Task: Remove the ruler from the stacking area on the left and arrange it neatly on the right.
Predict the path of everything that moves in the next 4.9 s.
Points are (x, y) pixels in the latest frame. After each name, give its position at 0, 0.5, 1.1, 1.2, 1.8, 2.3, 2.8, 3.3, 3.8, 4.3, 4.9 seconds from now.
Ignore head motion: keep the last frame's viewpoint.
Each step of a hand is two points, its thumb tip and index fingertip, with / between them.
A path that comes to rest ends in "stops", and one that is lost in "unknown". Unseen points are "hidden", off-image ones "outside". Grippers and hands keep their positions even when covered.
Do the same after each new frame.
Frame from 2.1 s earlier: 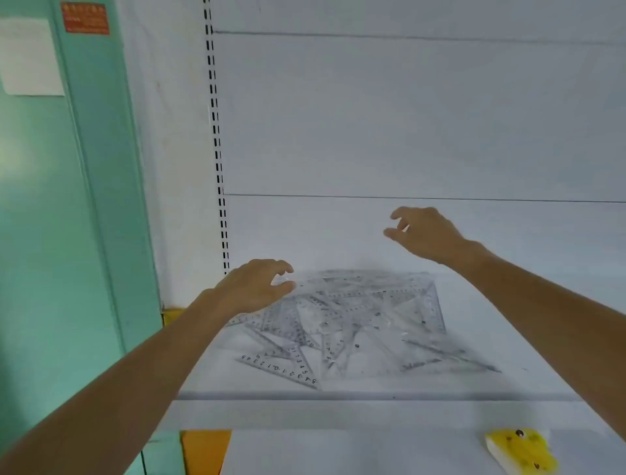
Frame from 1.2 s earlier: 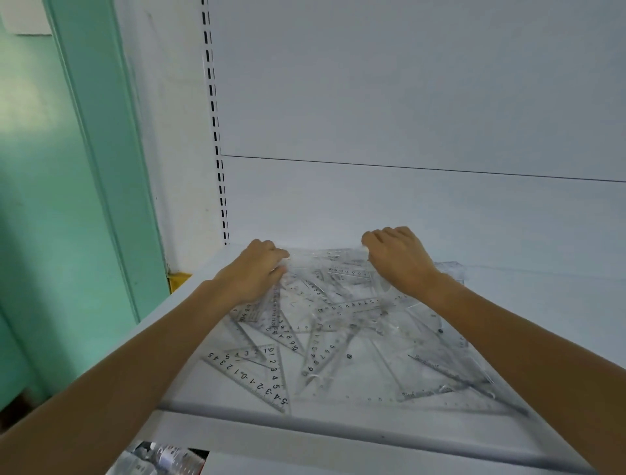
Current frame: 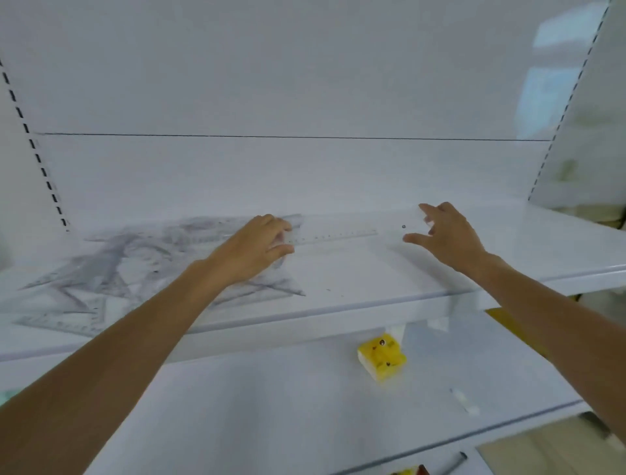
clear straight ruler with faint markings: (328, 237) (462, 237) (504, 218) (506, 220) (526, 224) (517, 224) (508, 224) (513, 229) (501, 232) stops
small clear triangle ruler: (417, 220) (551, 233) (571, 221) (570, 215) (567, 222) (569, 224) stops
left hand: (294, 247)/(293, 229) (437, 245)/(433, 229) (483, 223)/(479, 211) (486, 225)/(482, 213) (510, 230)/(505, 219) (503, 231)/(497, 221) (494, 230)/(488, 222) (496, 231)/(492, 225) (495, 229)/(491, 222) (438, 225)/(429, 213) (212, 313)/(212, 291)
right hand: (401, 236)/(419, 211) (544, 246)/(548, 215) (570, 231)/(573, 210) (570, 225)/(571, 205) (572, 232)/(558, 219) (585, 220)/(573, 208) (603, 249)/(577, 239) (606, 246)/(576, 239) (594, 249)/(574, 240) (484, 175)/(472, 159) (305, 226)/(295, 210)

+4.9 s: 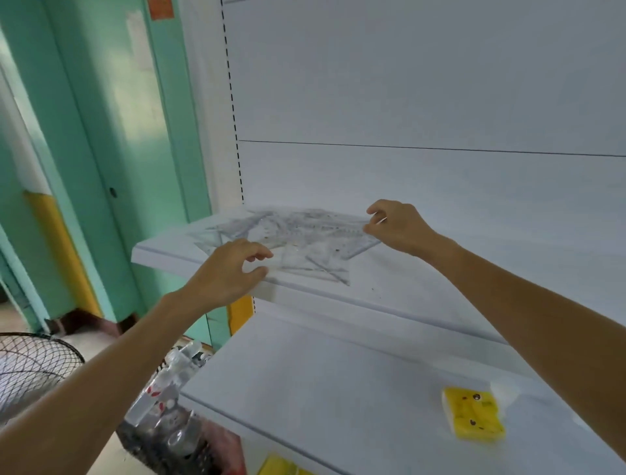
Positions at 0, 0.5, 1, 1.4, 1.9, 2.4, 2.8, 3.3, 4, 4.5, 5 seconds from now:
clear straight ruler with dark markings: hidden hidden hidden (276, 226) (282, 222) (305, 214) (361, 218) (562, 277) outside outside outside
small clear triangle ruler: hidden hidden hidden (312, 210) (351, 223) (396, 224) (507, 241) outside outside outside outside
left hand: (265, 266)/(272, 253) (274, 229)/(275, 220) (278, 238)/(281, 225) (270, 223)/(279, 217) (287, 222)/(295, 224) (338, 224)/(355, 218) (411, 240)/(433, 215) outside outside outside outside
right hand: (365, 225)/(365, 211) (331, 234)/(323, 217) (321, 228)/(311, 222) (323, 209)/(326, 213) (354, 222)/(347, 218) (407, 229)/(407, 234) (523, 249)/(500, 208) outside outside outside outside

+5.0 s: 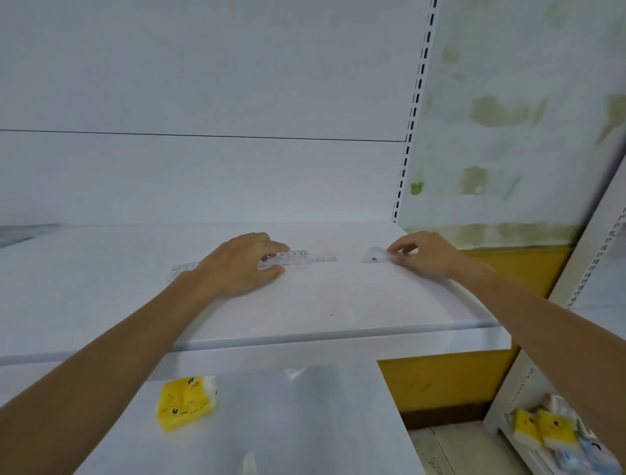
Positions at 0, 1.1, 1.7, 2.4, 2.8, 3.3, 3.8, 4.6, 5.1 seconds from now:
clear straight ruler with dark markings: (241, 263) (276, 257) stops
left hand: (284, 262)/(292, 245) (315, 258)/(316, 244) (281, 247)/(278, 242) outside outside outside outside outside outside
right hand: (390, 258)/(388, 253) (342, 307)/(334, 305) (332, 289)/(328, 277) outside outside outside outside outside outside

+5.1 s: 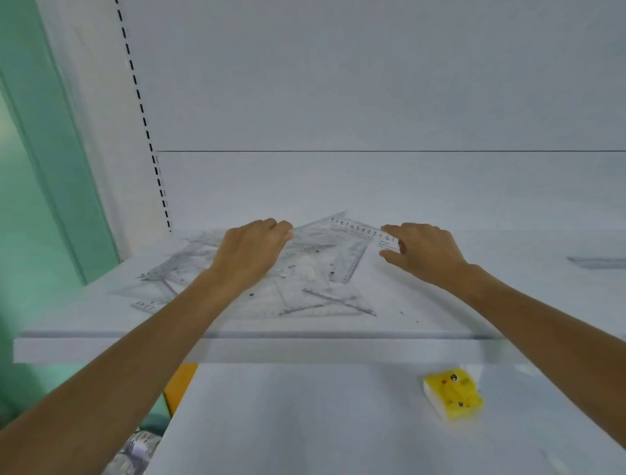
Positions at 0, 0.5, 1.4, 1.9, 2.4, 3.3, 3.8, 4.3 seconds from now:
clear straight ruler with bold numbers: (370, 232) (505, 248) outside (608, 264) (614, 264) outside outside hidden
clear straight ruler with faint markings: (305, 227) (450, 232) outside outside outside outside outside outside
left hand: (285, 239)/(280, 237) (413, 249)/(422, 217) (592, 254)/(575, 231) (577, 256)/(561, 235) (581, 258)/(562, 237) outside outside outside
right hand: (379, 245)/(376, 220) (524, 260)/(522, 235) outside outside/(620, 250) outside outside outside outside

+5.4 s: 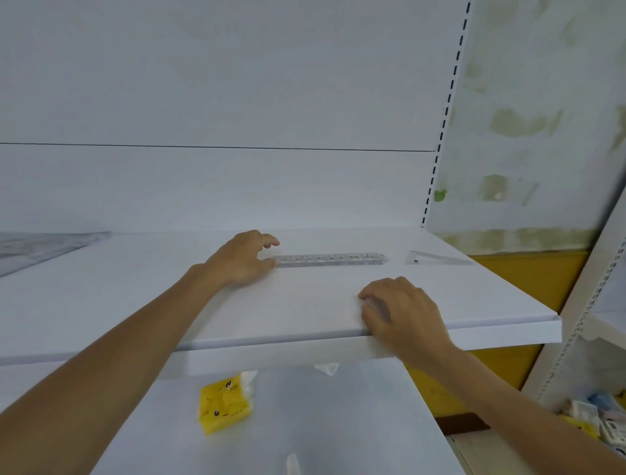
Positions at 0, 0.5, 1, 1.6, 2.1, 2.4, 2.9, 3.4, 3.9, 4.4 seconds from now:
clear straight ruler with black numbers: hidden hidden hidden outside outside outside outside (86, 229) (304, 230) (326, 233)
small clear triangle ruler: hidden hidden hidden hidden outside outside outside (165, 225) (404, 227) (428, 252)
left hand: (276, 258)/(279, 242) outside/(12, 275) outside outside outside outside outside (51, 232)/(72, 217) (272, 234)/(277, 225) (292, 237)/(296, 230)
right hand: (367, 299)/(360, 293) (85, 206)/(77, 191) outside outside outside outside outside (182, 240)/(197, 202) (395, 243)/(406, 207) (418, 263)/(418, 241)

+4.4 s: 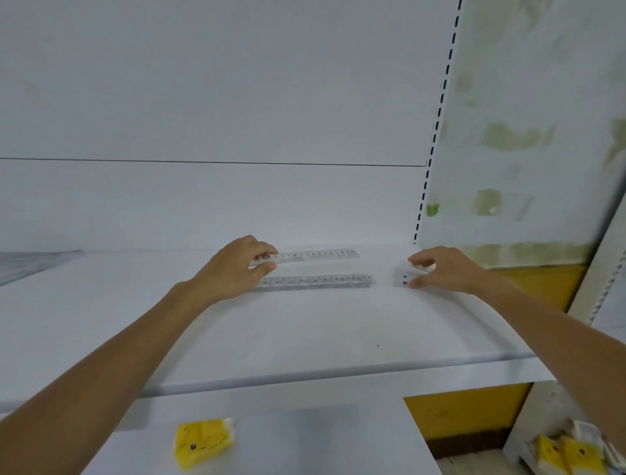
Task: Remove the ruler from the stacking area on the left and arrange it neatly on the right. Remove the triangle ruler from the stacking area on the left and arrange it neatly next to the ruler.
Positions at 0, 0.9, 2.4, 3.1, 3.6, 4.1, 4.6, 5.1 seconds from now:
clear straight ruler with black numbers: (308, 256) (297, 260) (316, 281) hidden hidden hidden hidden hidden
left hand: (273, 260)/(278, 251) (263, 266)/(268, 256) (282, 278)/(283, 260) outside outside outside outside outside
right hand: (408, 286)/(409, 261) (369, 283)/(361, 262) (334, 319)/(329, 307) outside outside outside outside outside

